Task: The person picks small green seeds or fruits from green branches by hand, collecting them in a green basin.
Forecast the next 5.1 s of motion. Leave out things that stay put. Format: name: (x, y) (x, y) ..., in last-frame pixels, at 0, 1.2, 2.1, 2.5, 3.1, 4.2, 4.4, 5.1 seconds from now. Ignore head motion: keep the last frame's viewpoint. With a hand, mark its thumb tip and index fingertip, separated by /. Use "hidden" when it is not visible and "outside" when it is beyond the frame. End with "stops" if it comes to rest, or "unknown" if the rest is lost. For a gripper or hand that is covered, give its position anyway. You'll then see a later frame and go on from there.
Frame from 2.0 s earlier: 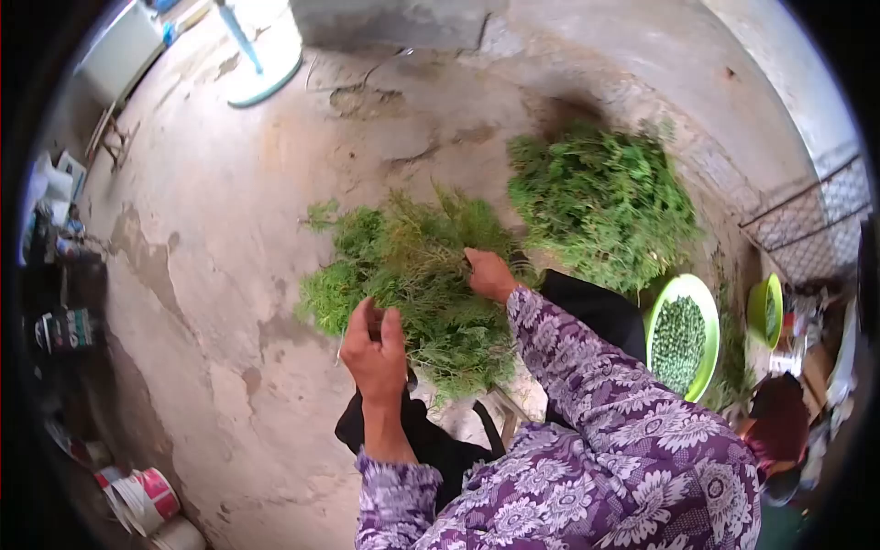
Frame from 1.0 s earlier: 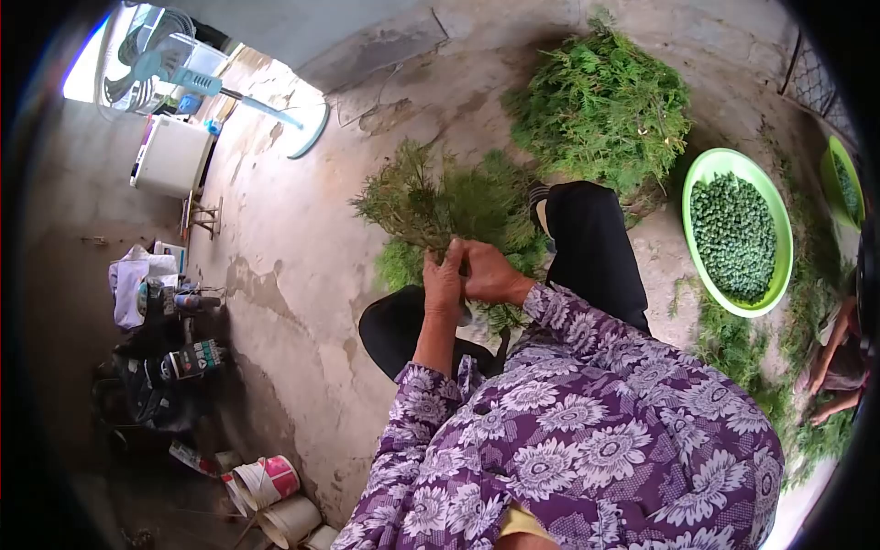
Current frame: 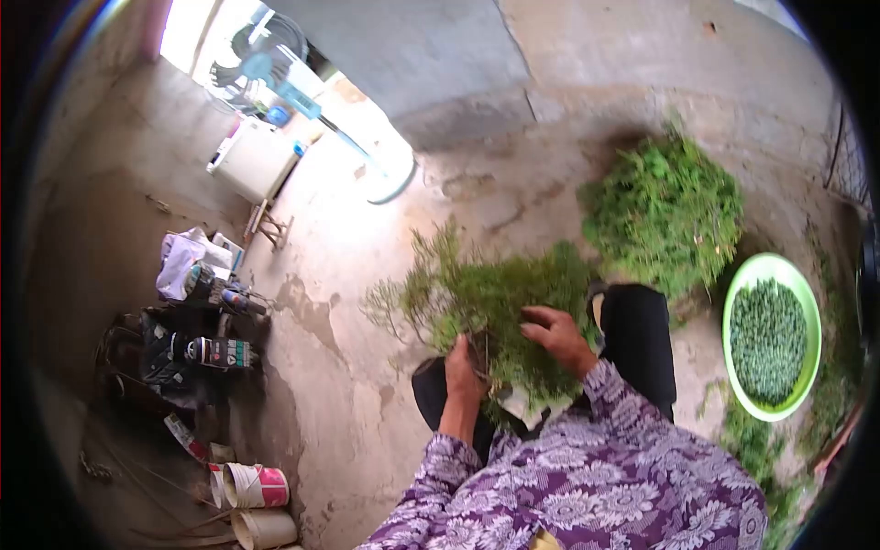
leafy cypress branch: (474, 302) (500, 313) (488, 325) (485, 320) (434, 306) (454, 303) (458, 298) (487, 298)
left hand: (462, 335)/(479, 323) (494, 349)/(500, 350) (475, 354)/(482, 354) (472, 346)/(481, 343) (383, 325)/(391, 320) (443, 329)/(447, 324) (453, 328)/(457, 323) (500, 348)/(493, 330)
right hand: (526, 330)/(525, 309) (548, 327)/(553, 327) (554, 343)/(556, 339) (563, 336)/(561, 332) (565, 301)/(556, 295) (523, 309)/(529, 301) (508, 331)/(519, 301) (523, 350)/(518, 325)

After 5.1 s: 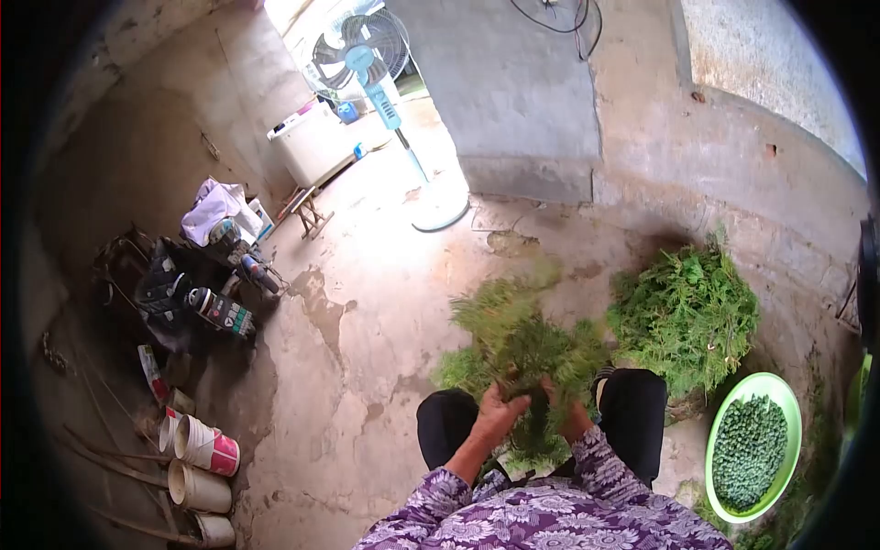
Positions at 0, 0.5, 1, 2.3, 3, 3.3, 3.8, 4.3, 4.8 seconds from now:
leafy cypress branch: (525, 351) (568, 353) (571, 363) (578, 361) (586, 362) (580, 363) (555, 370) (550, 369) (541, 366)
left hand: (525, 398)/(522, 381) (552, 415)/(548, 389) (555, 418)/(547, 393) (565, 418)/(558, 389) (567, 421)/(561, 395) (561, 422)/(553, 398) (541, 422)/(541, 414) (537, 400)/(533, 399) (537, 420)/(538, 398)
right hand: (543, 405)/(543, 382) (553, 391)/(542, 387) (552, 400)/(537, 396) (553, 411)/(547, 398) (565, 403)/(557, 393) (561, 409)/(559, 395) (567, 402)/(564, 393) (566, 403)/(559, 395) (553, 402)/(542, 395)

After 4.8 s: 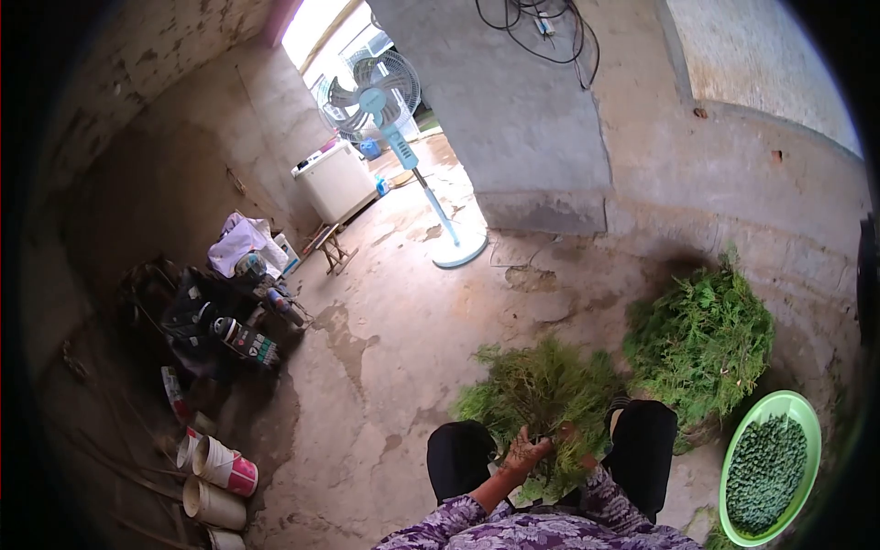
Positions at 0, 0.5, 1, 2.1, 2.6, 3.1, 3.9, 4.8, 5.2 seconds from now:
leafy cypress branch: (547, 399) (543, 403) (555, 406) (556, 406) (545, 403) (523, 402) (544, 403) (554, 402) (554, 404)
right hand: (560, 434)/(550, 427) (549, 441)/(547, 432) (549, 439)/(548, 426) (551, 448)/(547, 435) (547, 451)/(546, 432) (532, 446)/(545, 418) (542, 449)/(547, 440) (557, 440)/(556, 424) (548, 447)/(553, 429)

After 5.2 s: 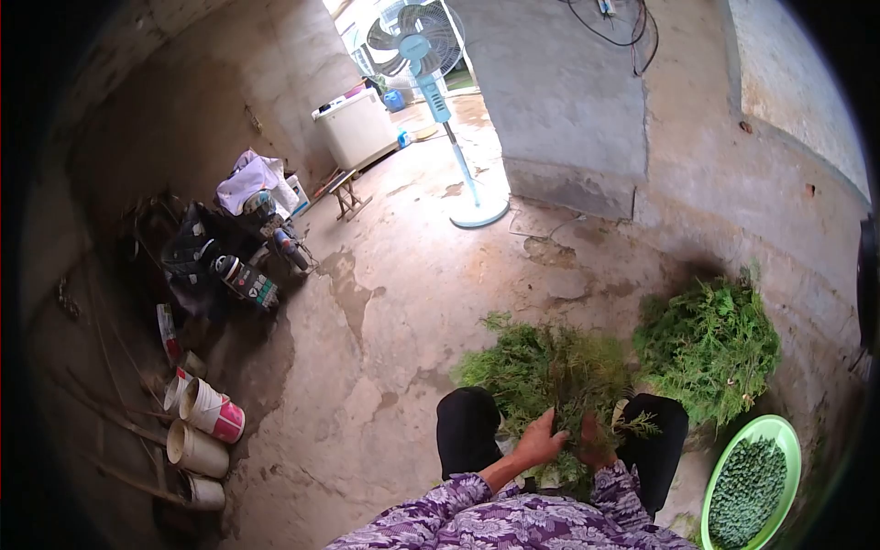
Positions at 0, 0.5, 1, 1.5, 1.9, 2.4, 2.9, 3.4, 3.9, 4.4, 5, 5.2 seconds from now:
leafy cypress branch: (577, 385) (591, 396) (595, 394) (603, 392) (628, 370) (699, 328) (789, 317) (755, 305) (741, 308) (711, 298) hidden hidden
loose heap of cypress sprigs: (506, 371) (506, 371) (506, 371) (506, 371) (506, 371) (506, 371) (506, 371) (506, 371) (506, 371) (506, 371) (504, 353) (514, 362)
left hand: (568, 434)/(557, 410) (582, 445)/(573, 418) (588, 451)/(587, 424) (570, 442)/(560, 412) (567, 460)/(564, 434) (558, 438)/(553, 419) (575, 418)/(572, 407) (573, 390)/(569, 382) (563, 342)/(557, 337) (495, 299)/(500, 301) (431, 291)/(441, 291) (432, 289)/(442, 290)
right hand: (567, 429)/(572, 411) (579, 421)/(575, 410) (590, 414)/(584, 414) (603, 397)/(594, 396) (616, 376)/(605, 373) (697, 349)/(687, 345) (765, 352)/(772, 343) (732, 342)/(752, 322) (731, 353)/(748, 325) (659, 314)/(665, 290) (548, 387)/(555, 363) (534, 408)/(546, 388)

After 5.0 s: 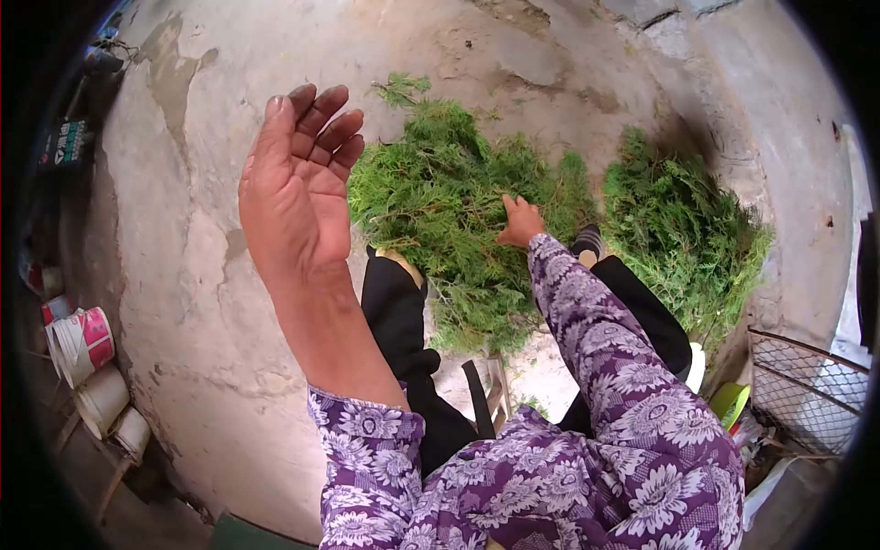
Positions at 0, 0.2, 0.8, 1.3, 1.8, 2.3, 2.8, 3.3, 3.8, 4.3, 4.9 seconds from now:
loose heap of cypress sprigs: (454, 213) (455, 213) (466, 229) (466, 220) (483, 210) (462, 213) (467, 209) (454, 191) (464, 193) (461, 187) (463, 184)
left hand: (275, 106)/(313, 93) (278, 98)/(316, 88) (411, 71)/(442, 73) (443, 71)/(470, 73) (474, 74)/(498, 80) (468, 76)/(490, 79) (455, 72)/(481, 75) (460, 73)/(487, 77) (354, 78)/(393, 74) unknown
right hand: (497, 241)/(510, 198) (471, 268)/(485, 228) (548, 284)/(557, 307) (513, 241)/(524, 248) (473, 233)/(476, 219) (546, 211)/(573, 232) (513, 194)/(535, 200) (455, 186)/(467, 181) (462, 217)/(493, 178) (450, 232)/(442, 194) (423, 177)/(420, 160)

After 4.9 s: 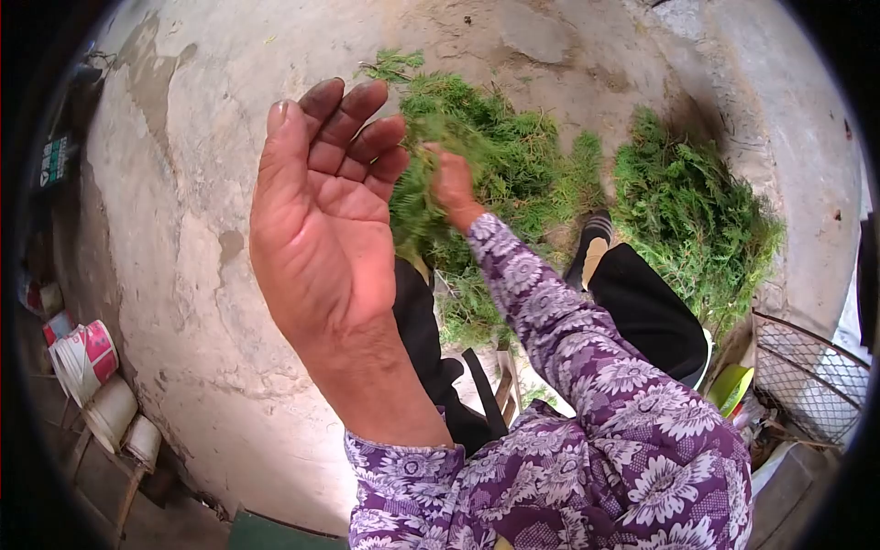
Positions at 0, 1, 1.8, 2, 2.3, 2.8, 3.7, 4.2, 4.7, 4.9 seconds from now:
loose heap of cypress sprigs: (474, 179) (471, 186) (490, 188) (493, 190) (490, 176) (482, 174) (507, 180) (507, 180) (507, 180) (492, 144)
small cypress sprig: (586, 162) (586, 162) (586, 162) (586, 162) (586, 162) (586, 162) (586, 162) (586, 162) (586, 162) (571, 142)
right hand: (429, 169)/(425, 150) (468, 249)/(487, 199) (528, 245)/(532, 230) (537, 242)/(536, 228) (414, 215)/(416, 190) (370, 196)/(379, 188) (576, 186)/(592, 161) (565, 192)/(577, 178) (559, 160)/(586, 167) (520, 154)/(553, 151)

